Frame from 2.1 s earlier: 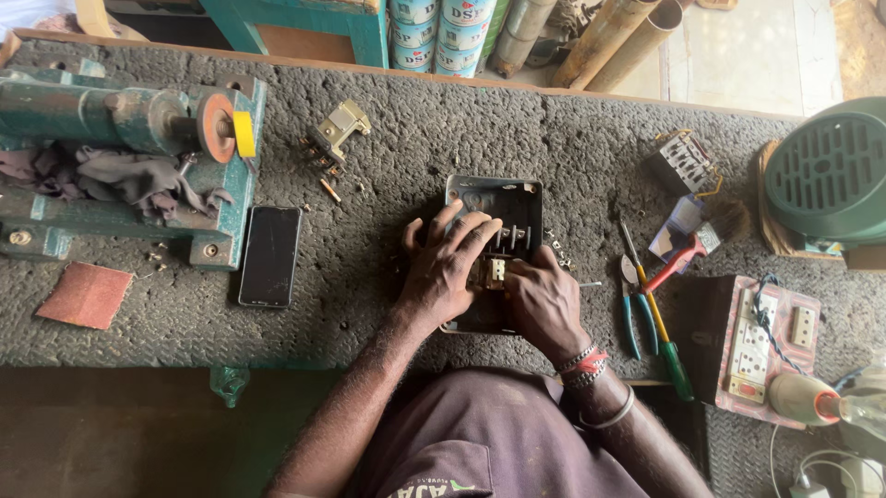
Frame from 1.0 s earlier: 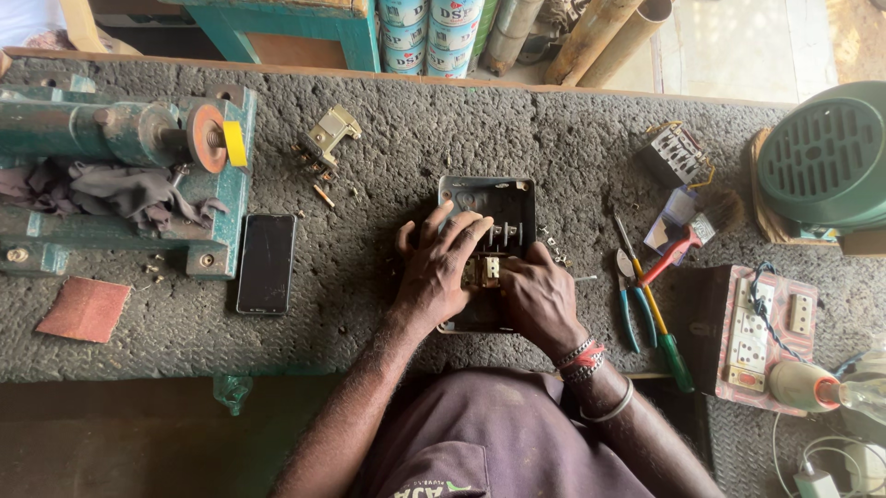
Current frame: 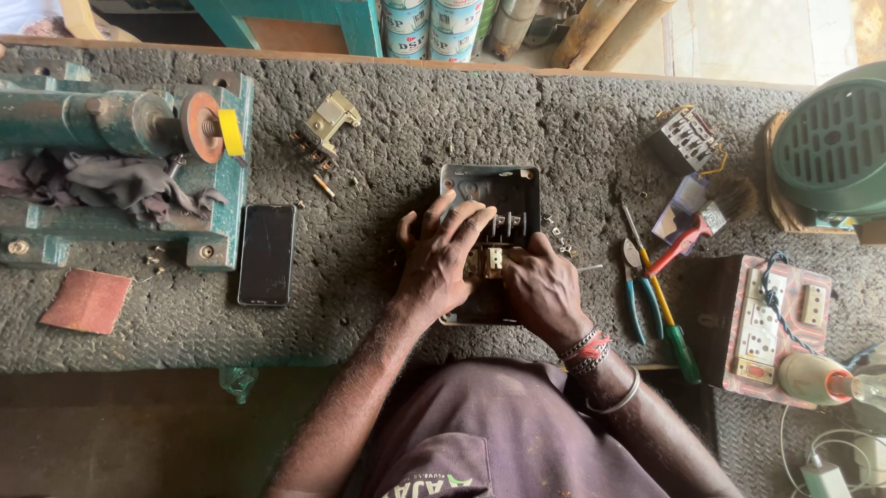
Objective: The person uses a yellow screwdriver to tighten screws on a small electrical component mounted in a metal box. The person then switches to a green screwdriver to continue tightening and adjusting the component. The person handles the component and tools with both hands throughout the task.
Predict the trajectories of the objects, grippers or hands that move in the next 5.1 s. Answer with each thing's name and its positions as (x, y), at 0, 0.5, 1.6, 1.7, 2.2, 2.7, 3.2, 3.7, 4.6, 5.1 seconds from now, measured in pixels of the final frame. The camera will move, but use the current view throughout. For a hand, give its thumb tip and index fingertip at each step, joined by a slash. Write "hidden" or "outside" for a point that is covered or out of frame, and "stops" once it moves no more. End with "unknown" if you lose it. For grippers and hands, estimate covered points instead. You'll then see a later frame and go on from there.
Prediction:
small yellow screwdriver: (566, 271) (566, 272) (567, 273) (569, 273) (603, 294) (605, 300) (608, 290) (570, 309) (593, 261) (586, 267)
left hand: (463, 275)/(491, 212) (466, 276)/(491, 213) (468, 277)/(494, 211) (469, 277)/(493, 211) (487, 292)/(491, 202) (388, 250)/(384, 239) (401, 245)/(398, 244) (485, 276)/(485, 271) (469, 260)/(473, 251) (471, 270)/(477, 254)
right hand: (510, 269)/(505, 257) (512, 270)/(506, 262) (511, 268)/(507, 264) (512, 270)/(509, 266) (578, 289)/(579, 277) (588, 302)/(580, 284) (587, 286)/(585, 274) (537, 290)/(541, 274) (581, 270)/(581, 241) (572, 278)/(571, 249)

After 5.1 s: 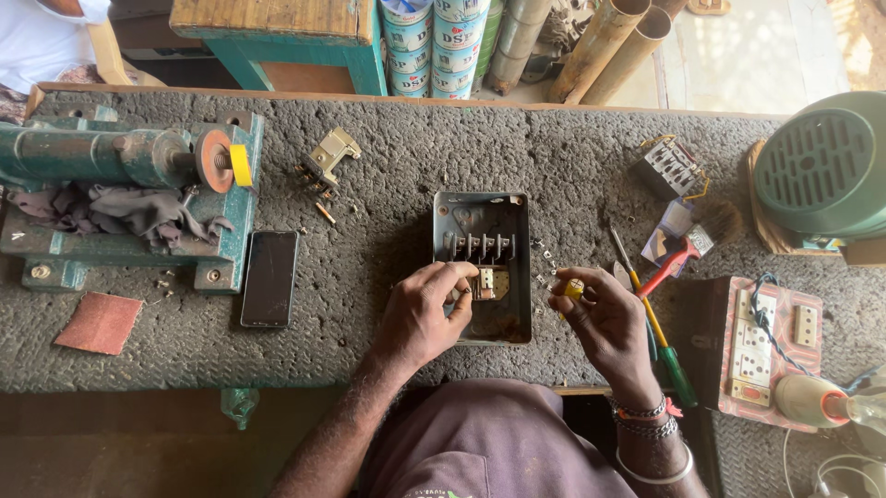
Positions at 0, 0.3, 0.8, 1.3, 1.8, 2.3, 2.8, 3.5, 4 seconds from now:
small yellow screwdriver: (573, 290) (574, 291) (554, 278) (560, 284) stops
left hand: (464, 294)/(470, 278) (457, 278)/(456, 274) (458, 283)/(458, 278) (469, 310)/(457, 270) (450, 196)/(445, 169) (445, 199)/(441, 208) (399, 235)/(393, 241) (435, 281)/(462, 197) (441, 278)/(457, 197)
right hand: (560, 302)/(558, 274) (560, 303)/(559, 275) (546, 276)/(555, 258) (474, 323)/(468, 294) (519, 315)/(524, 306) (511, 354)/(514, 345) (553, 308)/(553, 302) (500, 294)/(499, 280) (463, 285)/(461, 272)

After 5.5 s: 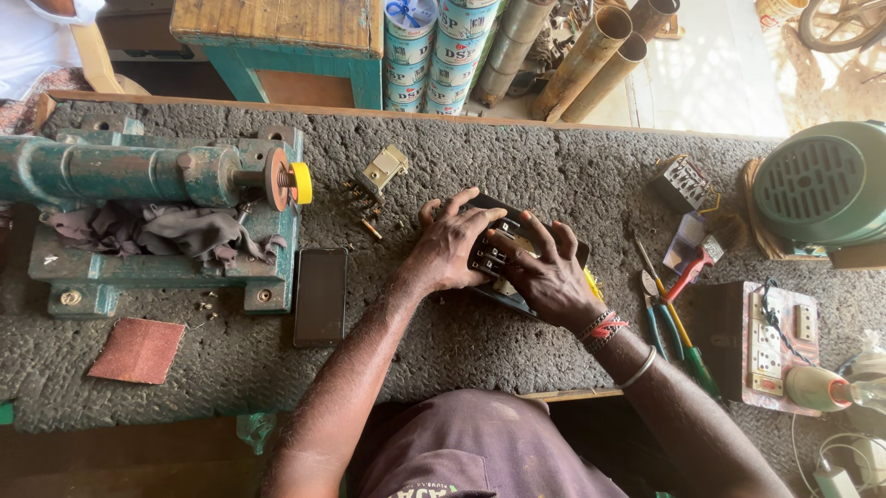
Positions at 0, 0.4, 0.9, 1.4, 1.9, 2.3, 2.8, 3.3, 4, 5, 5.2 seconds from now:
small yellow screwdriver: (592, 284) (592, 284) (592, 284) (592, 284) (592, 284) (592, 284) (592, 284) (595, 280) (654, 259) (531, 265) (532, 265)
right hand: (506, 280)/(497, 272) (509, 284)/(497, 276) (504, 284)/(502, 278) (509, 282)/(500, 276) (516, 282)/(501, 275) (515, 285)/(498, 271) (510, 288)/(505, 280) (583, 281)/(589, 261) (662, 252)/(679, 223) (529, 271)/(535, 248) (529, 271)/(534, 248)

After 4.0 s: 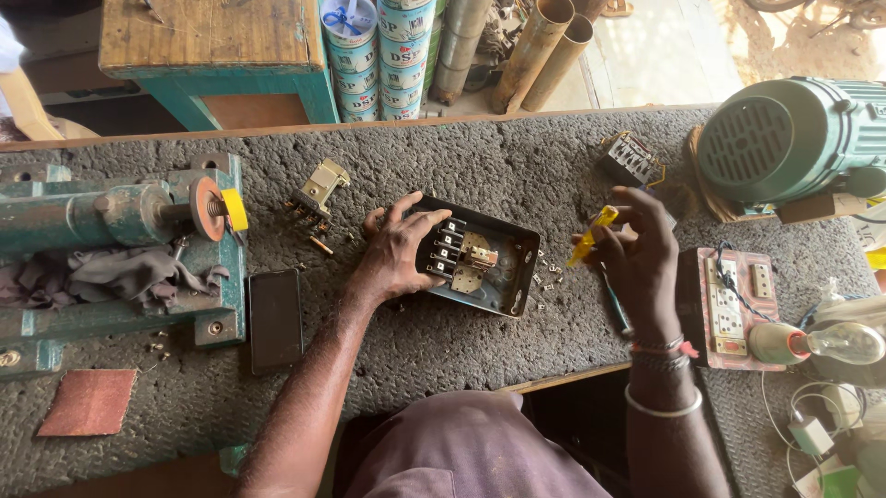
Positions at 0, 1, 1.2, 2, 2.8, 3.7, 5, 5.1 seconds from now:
small yellow screwdriver: (590, 238) (475, 261) (475, 261) (468, 266) (469, 262) (468, 268) stops
right hand: (597, 230)/(609, 200) (476, 266)/(477, 243) (476, 267)/(475, 244) (464, 273)/(475, 257) (468, 264)/(481, 253) (470, 275)/(479, 256) (467, 272)/(474, 255) (462, 276)/(470, 271)

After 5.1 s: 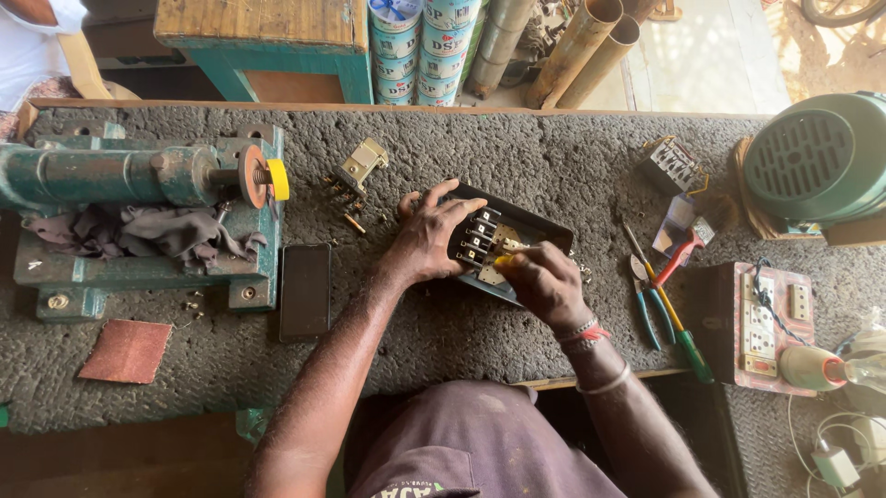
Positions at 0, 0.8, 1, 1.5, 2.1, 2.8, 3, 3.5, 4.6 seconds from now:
open dark metal box: (504, 245) (502, 246) (504, 246) (504, 249) (508, 245) (501, 248) (493, 246) (506, 243) (528, 243)
small yellow screwdriver: (504, 261) (505, 259) (506, 260) (504, 263) (511, 264) (543, 241) (601, 189) (577, 263) (599, 256)
left hand: (476, 274)/(480, 200) (472, 271)/(479, 201) (474, 272)/(481, 201) (469, 274)/(482, 202) (467, 274)/(486, 201) (483, 269)/(435, 222) (486, 293)/(429, 278) (464, 258)/(448, 230) (546, 320)/(540, 320)
right hand: (496, 266)/(506, 261) (495, 264)/(518, 253) (496, 263)/(513, 260) (496, 265)/(513, 255) (509, 272)/(516, 259) (537, 249)/(553, 234) (587, 194)/(592, 168) (569, 268)/(563, 249) (544, 325)/(546, 319)

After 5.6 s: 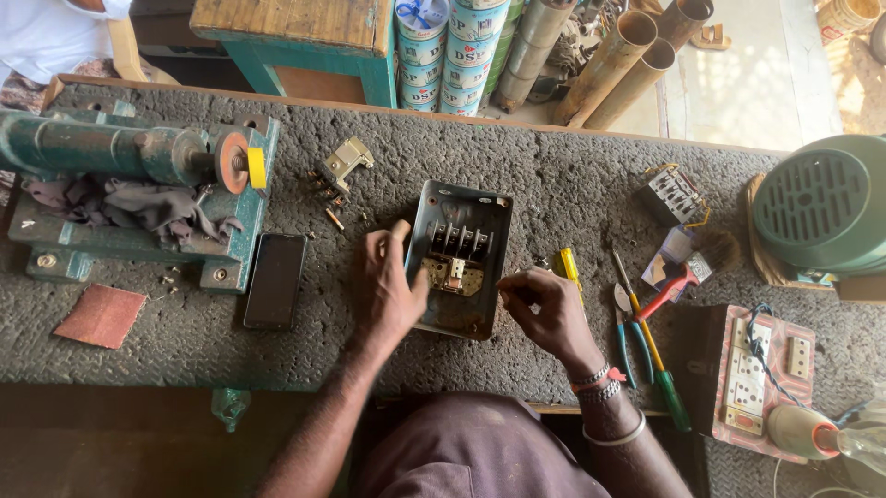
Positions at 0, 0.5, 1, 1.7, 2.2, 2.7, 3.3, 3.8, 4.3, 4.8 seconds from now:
left hand: (418, 274)/(398, 230) (462, 297)/(430, 279) (449, 294)/(430, 283) stops
right hand: (505, 298)/(502, 286) (479, 288)/(479, 276) (468, 279)/(468, 270) (463, 276)/(468, 275) (469, 274)/(478, 280) (475, 270)/(486, 282) (474, 273)/(486, 282) (479, 275)/(488, 288) (467, 280)/(469, 275) (518, 282)/(508, 286)

